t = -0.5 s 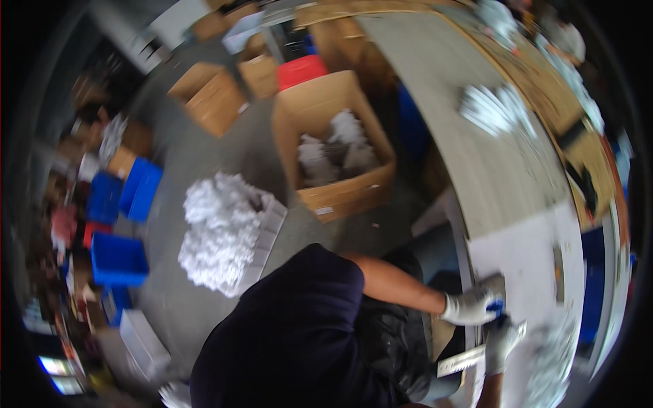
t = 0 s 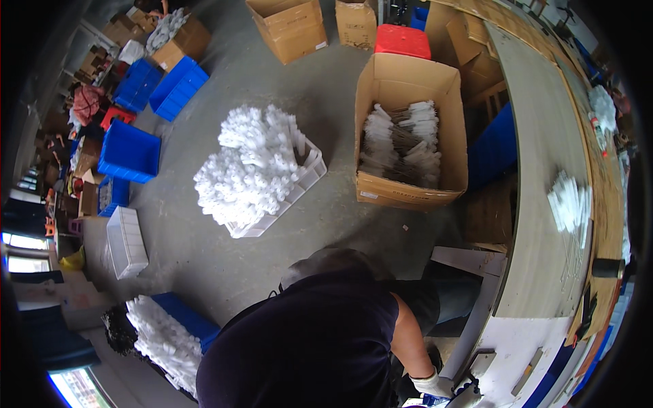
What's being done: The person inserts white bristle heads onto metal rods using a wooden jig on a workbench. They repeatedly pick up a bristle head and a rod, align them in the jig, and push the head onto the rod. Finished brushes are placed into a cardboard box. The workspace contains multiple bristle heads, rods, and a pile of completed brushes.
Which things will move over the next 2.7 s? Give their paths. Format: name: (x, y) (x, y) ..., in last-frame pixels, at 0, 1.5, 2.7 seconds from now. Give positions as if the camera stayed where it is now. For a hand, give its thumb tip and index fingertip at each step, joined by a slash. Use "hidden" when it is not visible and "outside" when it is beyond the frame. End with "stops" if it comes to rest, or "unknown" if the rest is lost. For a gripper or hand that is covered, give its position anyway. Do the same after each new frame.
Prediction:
white bristle brush with wire handle: hidden (478, 353) (489, 363)
left hand: (440, 402)/(438, 398) (487, 334)/(495, 334) (518, 352)/(518, 347)

